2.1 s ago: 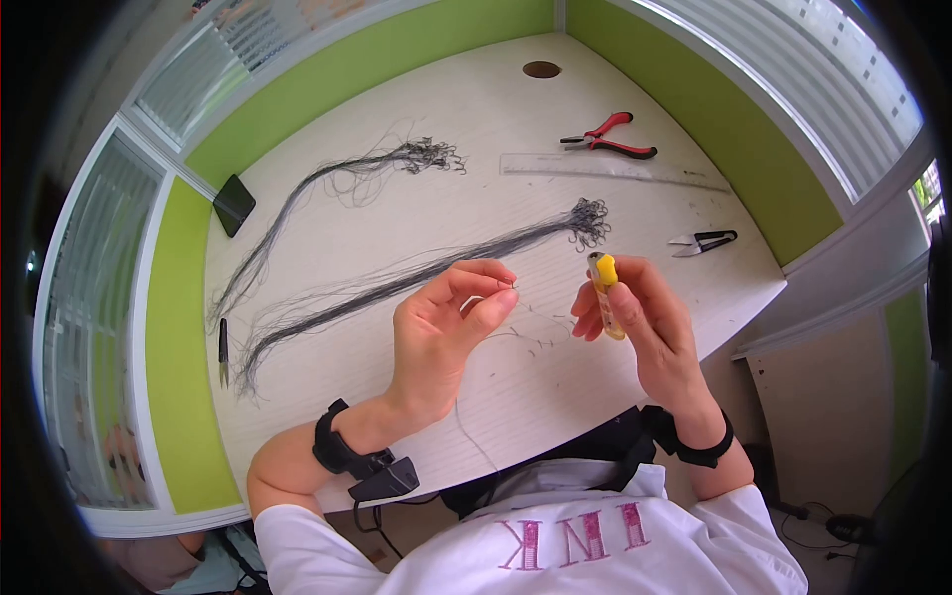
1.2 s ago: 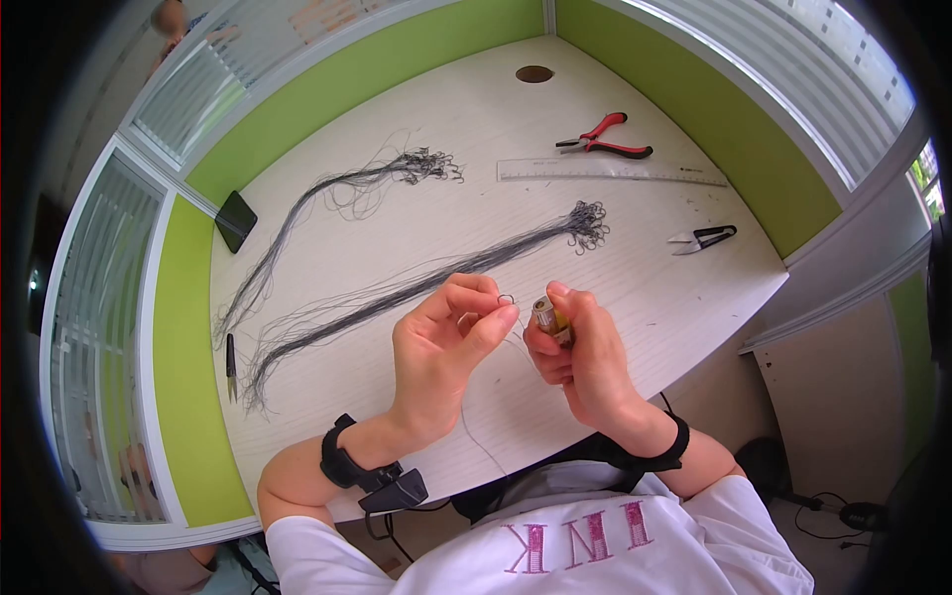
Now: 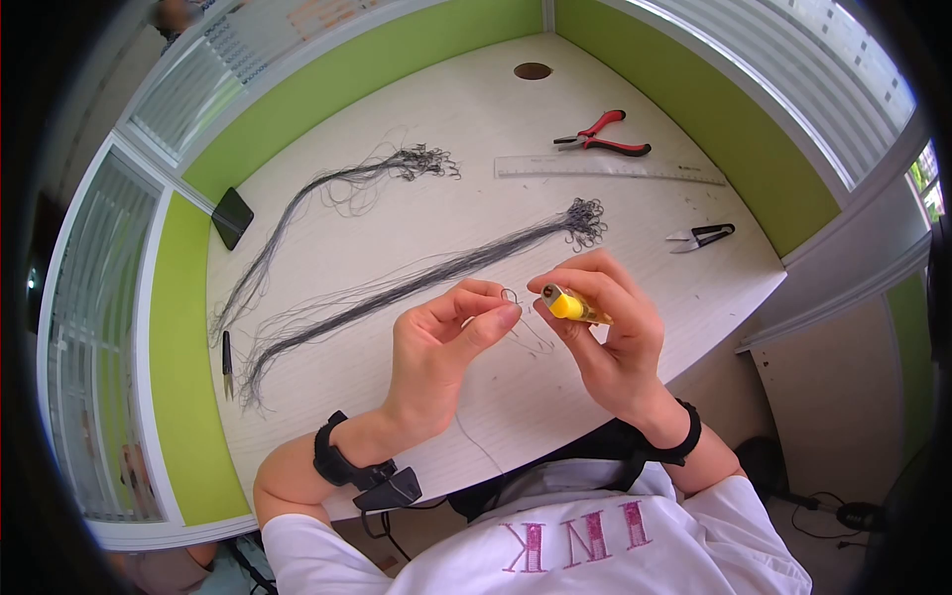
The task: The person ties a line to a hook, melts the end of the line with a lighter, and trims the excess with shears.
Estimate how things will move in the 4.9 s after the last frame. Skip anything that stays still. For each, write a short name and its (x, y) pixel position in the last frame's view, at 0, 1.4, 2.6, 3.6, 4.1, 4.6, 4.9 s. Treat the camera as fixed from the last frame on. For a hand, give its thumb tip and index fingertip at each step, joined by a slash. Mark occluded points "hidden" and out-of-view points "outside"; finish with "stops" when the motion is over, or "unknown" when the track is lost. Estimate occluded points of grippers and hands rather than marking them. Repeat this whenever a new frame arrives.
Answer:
yellow lighter: (573, 306) (549, 319) (564, 326) (596, 296) (582, 318) (579, 310) (600, 294)
fishing hook with line: (510, 296) (508, 300) (510, 295) (523, 301) (535, 317) (537, 320) (551, 312)
left hand: (506, 321)/(512, 312) (505, 322)/(502, 310) (500, 317)/(506, 309) (509, 320)/(519, 314) (521, 339)/(528, 333) (523, 334)/(520, 322) (531, 327)/(534, 323)
right hand: (547, 309)/(547, 279) (555, 285)/(559, 348) (542, 321)/(533, 293) (562, 301)/(553, 278) (563, 325)/(551, 302) (561, 329)/(562, 309) (571, 310)/(570, 317)

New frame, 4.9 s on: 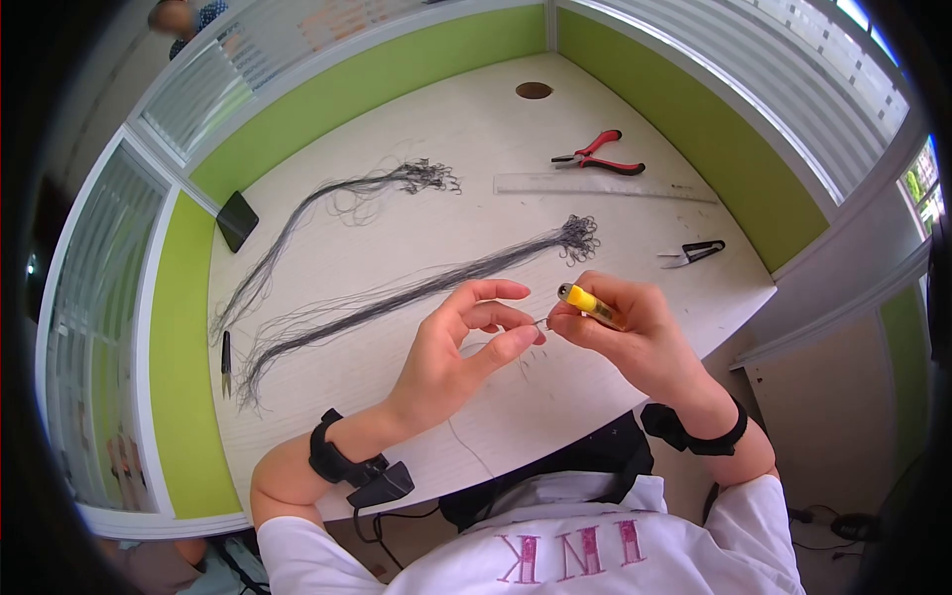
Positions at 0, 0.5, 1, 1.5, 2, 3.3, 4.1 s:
yellow lighter: (589, 303) (632, 212) (598, 198) (603, 204) (600, 289) (624, 293) (624, 293)
fishing hook with line: (543, 320) (605, 236) (580, 221) (578, 224) hidden hidden hidden
fishing hook with line: hidden hidden hidden hidden hidden (506, 226) (347, 146)
left hand: (524, 333)/(527, 329) (269, 335)/(277, 363) (256, 336)/(256, 340) (260, 340)/(258, 339) (385, 215)/(381, 210) (487, 228)/(488, 223) (343, 161)/(348, 155)
right hand: (562, 317)/(561, 324) (619, 233)/(627, 244) (590, 220)/(605, 228) (596, 225)/(616, 229) (611, 304)/(601, 280) (526, 225)/(528, 223) (925, 223)/(920, 236)

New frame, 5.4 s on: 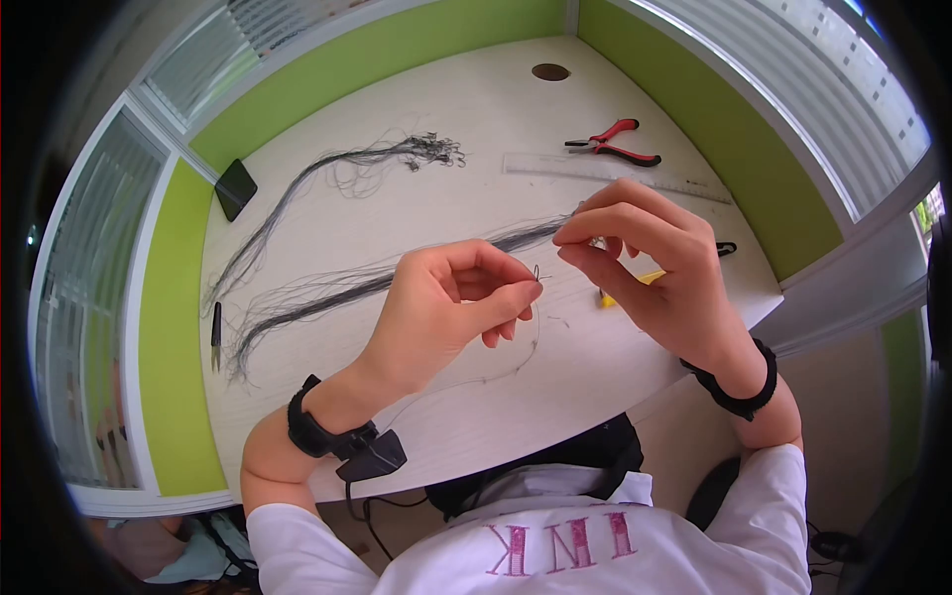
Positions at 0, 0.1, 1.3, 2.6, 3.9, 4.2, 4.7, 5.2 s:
small black thread shears: (720, 250) (720, 250) (720, 250) hidden (588, 321) (584, 322) (587, 323) (592, 328)
fishing hook with line: (537, 274) (534, 271) (539, 301) (543, 290) (560, 307) (556, 309) (561, 311) (563, 318)
left hand: (534, 289)/(532, 289) (536, 287)/(529, 288) (533, 317)/(540, 290) (531, 295)/(536, 289) (545, 319)/(552, 306) (543, 323)/(550, 310) (545, 328)/(552, 313) (552, 329)/(562, 305)
right hand: (570, 263)/(572, 252) (578, 261)/(582, 249) (562, 297)/(566, 298) (690, 271)/(680, 247) (589, 321)/(565, 356) (586, 319)/(565, 359) (590, 315)/(575, 364) (592, 320)/(575, 368)

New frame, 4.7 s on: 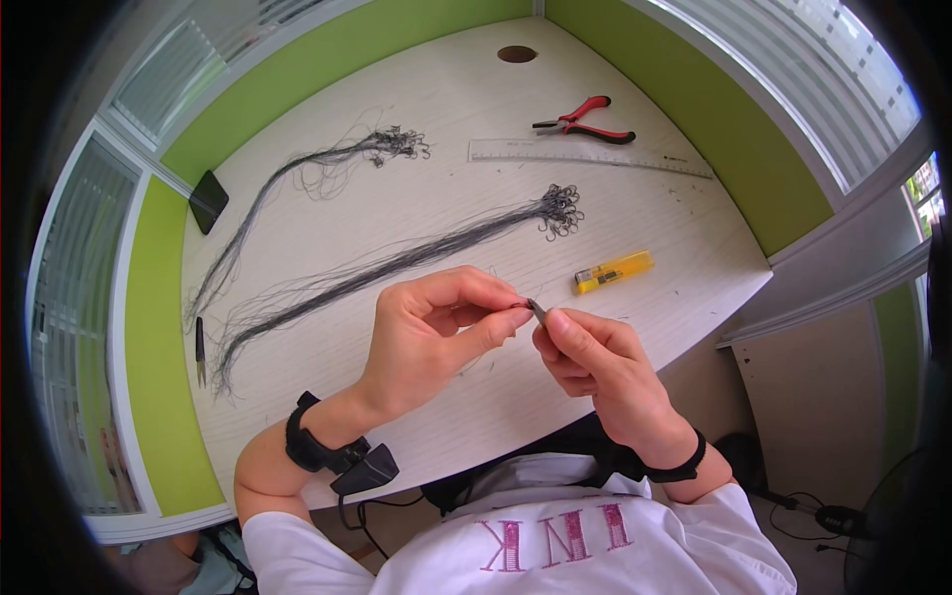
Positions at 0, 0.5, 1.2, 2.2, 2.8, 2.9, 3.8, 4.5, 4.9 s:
small black thread shears: (547, 321) (551, 327) (551, 329) (554, 341) (552, 357) (552, 357) (551, 365) (693, 242) (717, 244)
fishing hook with line: (528, 305) (530, 312) hidden (535, 322) (531, 333) (531, 333) (531, 340) (527, 284) (534, 288)
right hand: (559, 307)/(547, 360) (561, 313)/(547, 364) (561, 316)/(545, 368) (563, 323)/(539, 375) (560, 325)/(559, 389) (559, 326)/(560, 391) (560, 333)/(547, 398) (683, 245)/(696, 229) (565, 298)/(563, 278)

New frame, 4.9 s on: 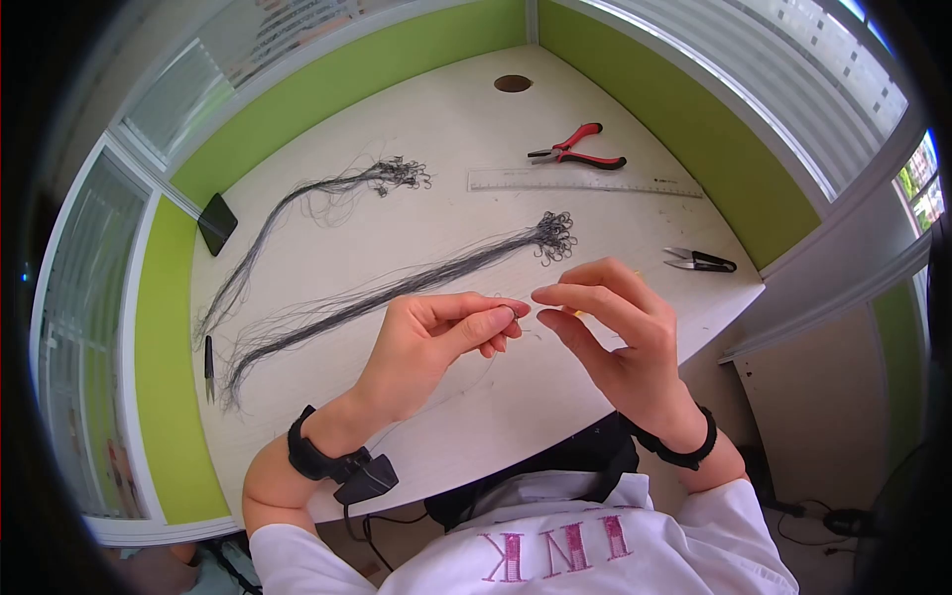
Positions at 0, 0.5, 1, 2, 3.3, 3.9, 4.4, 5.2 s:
yellow lighter: (601, 294) (601, 294) (601, 294) (611, 277) (548, 332) (560, 327) (561, 349) (559, 327)
fishing hook with line: (527, 309) (524, 307) (518, 318) (490, 299) (511, 321) (513, 324) (511, 323) (508, 316)
left hand: (499, 317)/(519, 308) (497, 318)/(517, 309) (501, 328)/(516, 317) (488, 313)/(491, 300) (506, 338)/(509, 325) (509, 342)/(513, 326) (506, 339)/(511, 324) (502, 334)/(507, 318)
right hand: (555, 318)/(552, 300) (561, 315)/(557, 302) (530, 320)/(538, 310) (610, 290)/(601, 281) (560, 290)/(552, 353) (523, 328)/(530, 322) (534, 332)/(529, 311) (531, 329)/(527, 310)

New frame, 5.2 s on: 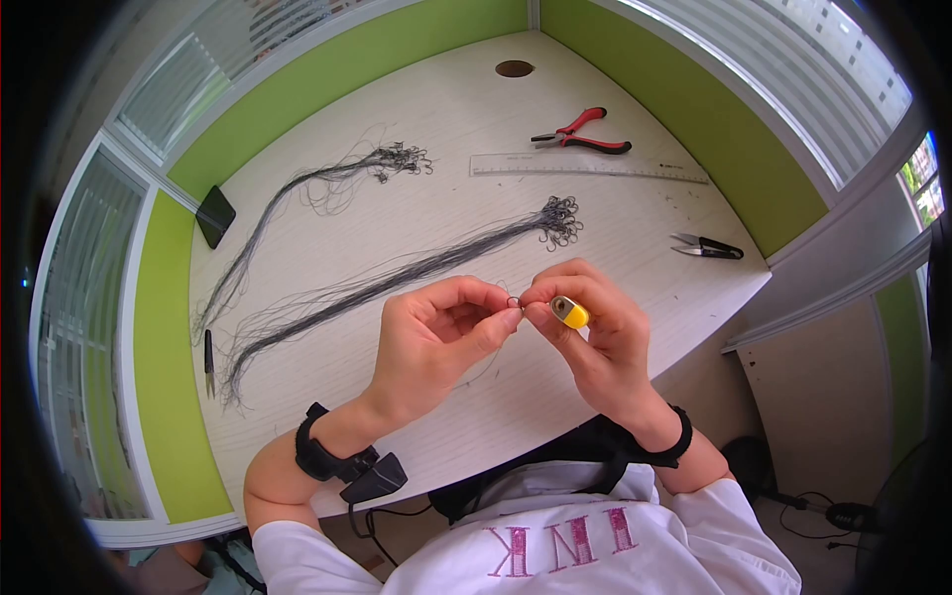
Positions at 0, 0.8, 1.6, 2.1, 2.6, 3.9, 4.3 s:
yellow lighter: (570, 312) (584, 300) (572, 347) (579, 324) (574, 325) (575, 318) (609, 292)
fishing hook with line: (515, 302) (520, 306) (533, 344) (532, 325) (529, 328) (530, 324) (560, 300)
left hand: (509, 321)/(513, 304) (513, 321)/(517, 310) (517, 345)/(535, 344) (513, 331)/(520, 319) (508, 345)/(512, 332) (508, 337)/(513, 329) (494, 334)/(501, 320)
right hand: (538, 315)/(534, 295) (555, 309)/(551, 286) (565, 338)/(539, 331) (565, 334)/(547, 315) (557, 338)/(543, 319) (546, 332)/(546, 330) (581, 302)/(581, 301)

